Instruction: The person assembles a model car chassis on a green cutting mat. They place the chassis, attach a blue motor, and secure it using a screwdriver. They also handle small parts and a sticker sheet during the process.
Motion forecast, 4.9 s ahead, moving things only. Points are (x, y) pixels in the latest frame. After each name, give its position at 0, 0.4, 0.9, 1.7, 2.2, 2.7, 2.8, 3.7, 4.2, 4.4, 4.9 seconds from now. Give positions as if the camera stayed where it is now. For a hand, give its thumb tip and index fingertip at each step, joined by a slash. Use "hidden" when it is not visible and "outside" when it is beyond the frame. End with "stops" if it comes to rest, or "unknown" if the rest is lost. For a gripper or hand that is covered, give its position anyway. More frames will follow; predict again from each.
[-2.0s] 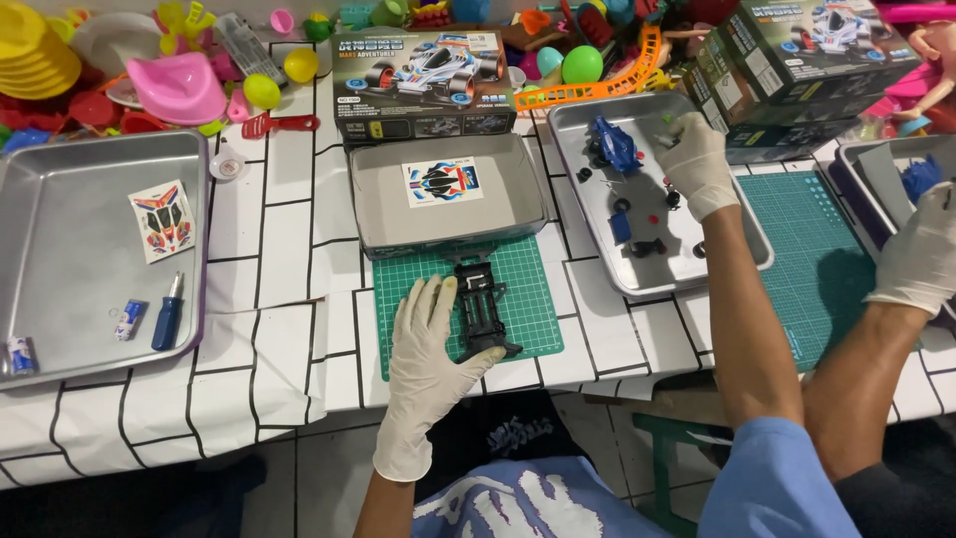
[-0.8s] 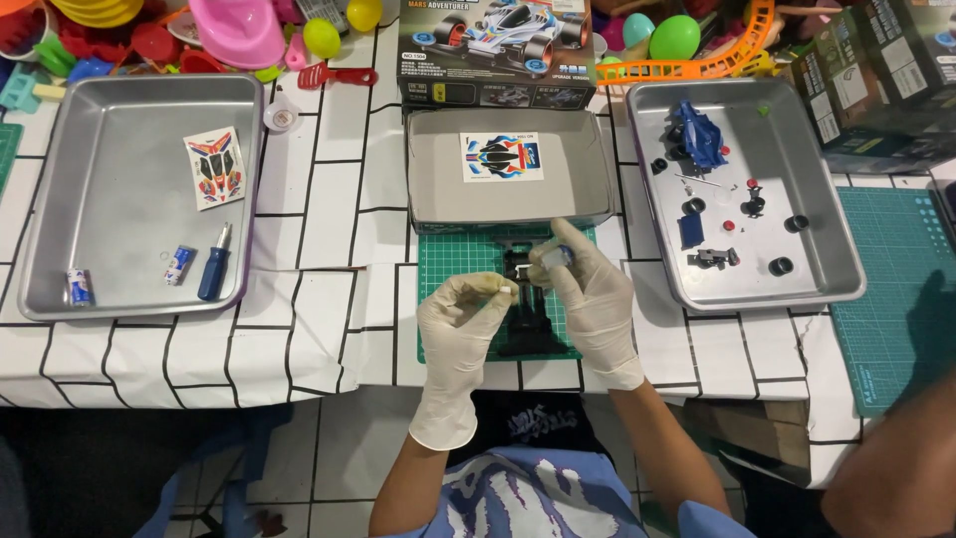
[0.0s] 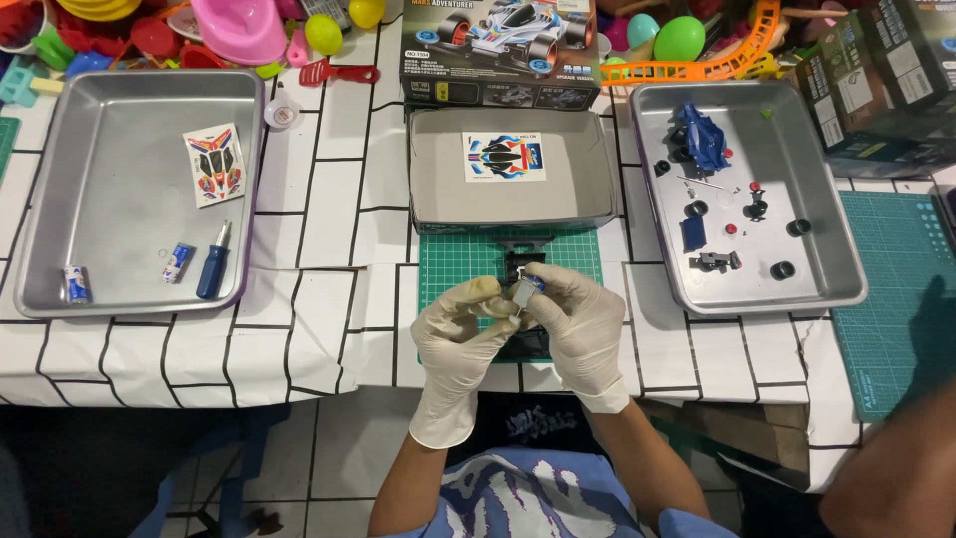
small silver and blue motor: (526, 291) (524, 297) (524, 298) (537, 286) (530, 301) (525, 310) (524, 308) (520, 318) (515, 324) (513, 320) (526, 315)
left hand: (531, 318)/(503, 287) (534, 318)/(514, 302) (524, 316)/(506, 300) (530, 321)/(508, 302) (529, 333)/(515, 313) (535, 345)/(511, 300) (533, 340)/(512, 296) (525, 343)/(510, 317) (520, 340)/(505, 319) (512, 341)/(492, 309) (539, 338)/(517, 306)
right hand: (527, 292)/(534, 263) (530, 298)/(537, 268) (517, 298)/(524, 272) (541, 287)/(551, 259) (532, 297)/(542, 272) (519, 300)/(527, 277) (519, 299)/(526, 277) (514, 308)/(524, 294) (506, 320)/(517, 305) (511, 320)/(515, 298) (528, 309)/(532, 280)

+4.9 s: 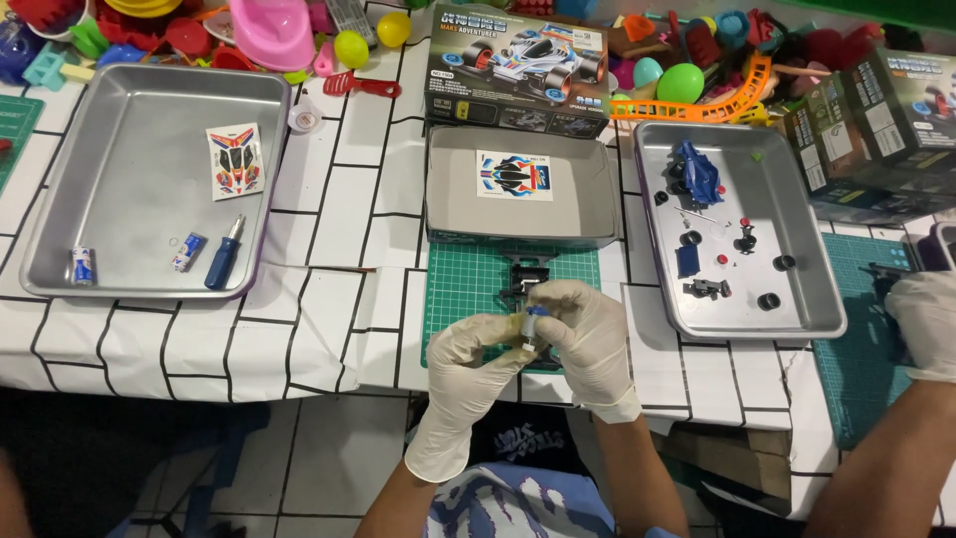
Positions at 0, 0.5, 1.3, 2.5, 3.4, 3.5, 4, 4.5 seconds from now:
small silver and blue motor: (533, 323) (526, 325) (524, 333) (511, 314) (544, 370) (543, 367) (520, 364) (535, 278)
left hand: (544, 345)/(525, 314) (538, 355)/(514, 299) (521, 353)/(510, 314) (508, 333)/(475, 273) (530, 368)/(489, 296) (529, 364)/(490, 298) (521, 375)/(523, 289) (561, 380)/(500, 263)
right hand: (537, 317)/(539, 292) (519, 332)/(528, 308) (508, 332)/(509, 322) (545, 315)/(535, 283) (526, 371)/(530, 353) (530, 368)/(533, 346) (534, 370)/(539, 339) (536, 290)/(539, 276)

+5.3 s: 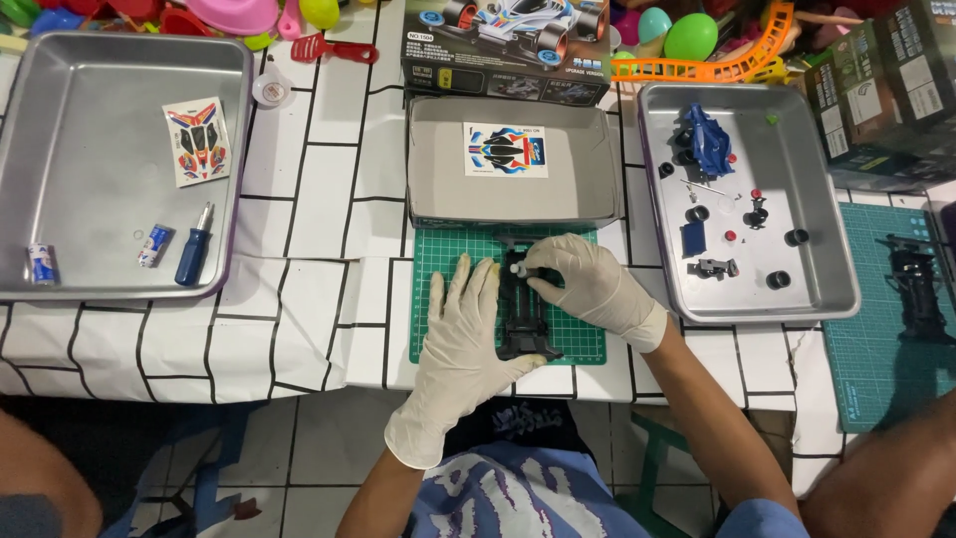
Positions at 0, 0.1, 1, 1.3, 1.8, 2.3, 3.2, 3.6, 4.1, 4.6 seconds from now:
right hand: (525, 280)/(524, 267) (526, 278)/(525, 266) (527, 275)/(525, 269) (525, 276)/(523, 265) (537, 295)/(523, 274) (554, 292)/(530, 267) (521, 281)/(536, 275) (602, 267)/(598, 247) (763, 221)/(763, 203) (770, 232)/(777, 192)

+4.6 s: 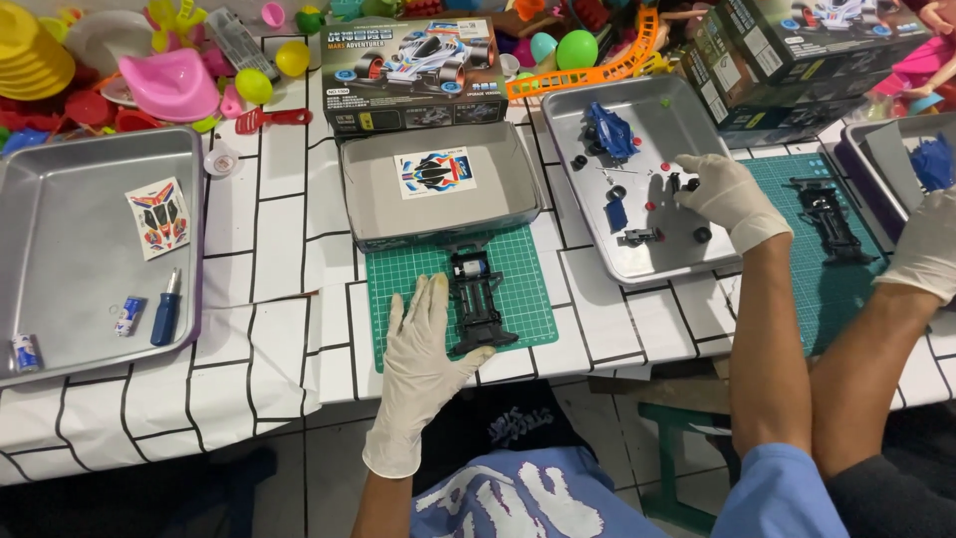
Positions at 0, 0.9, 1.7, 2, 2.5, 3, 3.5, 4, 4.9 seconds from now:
tiny metal contact piece: hidden hidden hidden (595, 178) (485, 315) stops
left hand: (498, 352)/(445, 276) (499, 351)/(446, 276) (499, 346)/(445, 273) (498, 349)/(441, 273) (481, 319)/(480, 305) stops
right hand: (682, 196)/(680, 161) (660, 181)/(661, 176) (625, 169)/(622, 170) (598, 181)/(594, 173) (491, 319)/(489, 312) (492, 319)/(494, 316) (496, 317)/(497, 314) stops

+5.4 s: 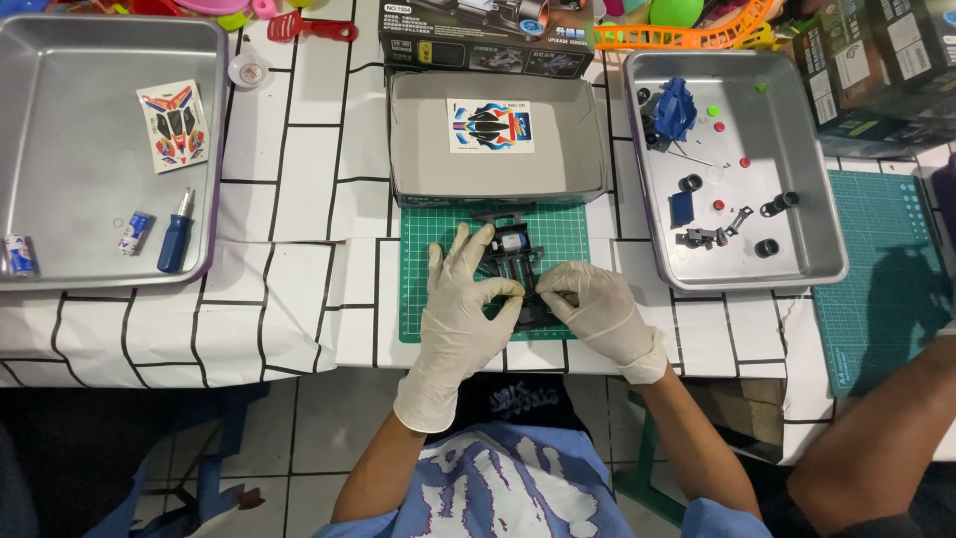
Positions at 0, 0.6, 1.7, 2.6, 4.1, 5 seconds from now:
blue and white AA battery: (134, 233) (134, 233) (134, 233) (113, 205) (541, 257) (527, 266)
left hand: (521, 298)/(521, 296) (520, 300)/(522, 300) (467, 283)/(463, 261) (121, 219)/(125, 216) (532, 321)/(497, 268) (524, 320)/(520, 283)
right hand: (542, 291)/(542, 291) (538, 299)/(537, 297) (558, 280)/(558, 280) (560, 276)/(551, 282) (543, 265)/(532, 242) (514, 263)/(531, 241)

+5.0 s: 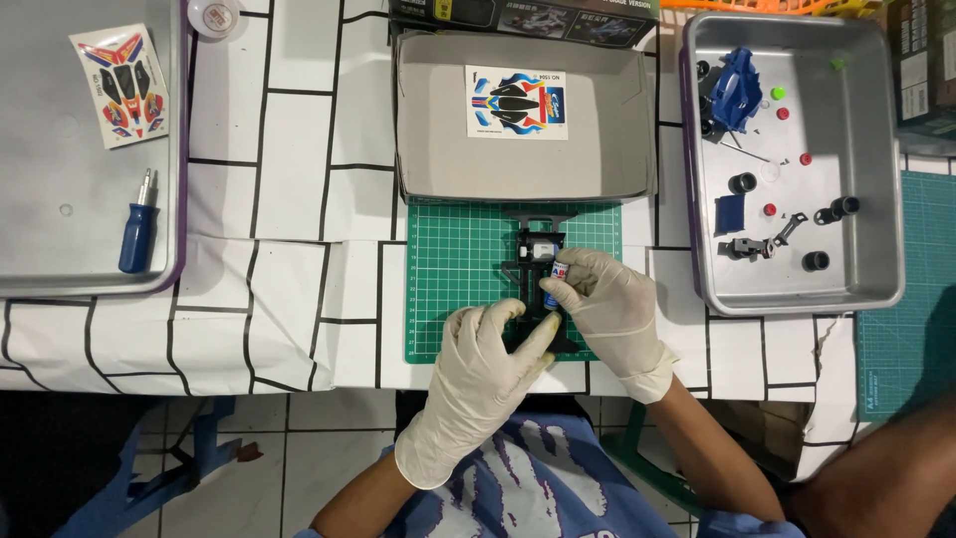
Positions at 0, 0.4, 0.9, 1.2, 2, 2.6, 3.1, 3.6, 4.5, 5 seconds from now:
blue and white AA battery: outside outside outside outside outside outside outside (452, 319) (545, 288) (540, 290)
left hand: (549, 349)/(550, 315) (531, 326)/(553, 318) (531, 329)/(556, 314) (526, 329)/(556, 315) (490, 358)/(476, 324) outside outside (426, 319)/(457, 297) (554, 362)/(516, 258) (550, 353)/(520, 267)
right hand: (540, 282)/(561, 255) (550, 283)/(560, 259) (547, 291)/(549, 262) (543, 291)/(548, 271) (583, 314)/(562, 311) (593, 317)/(561, 321) (598, 323)/(567, 323) (587, 319)/(584, 315) (561, 312)/(562, 303) (550, 312)/(548, 313)

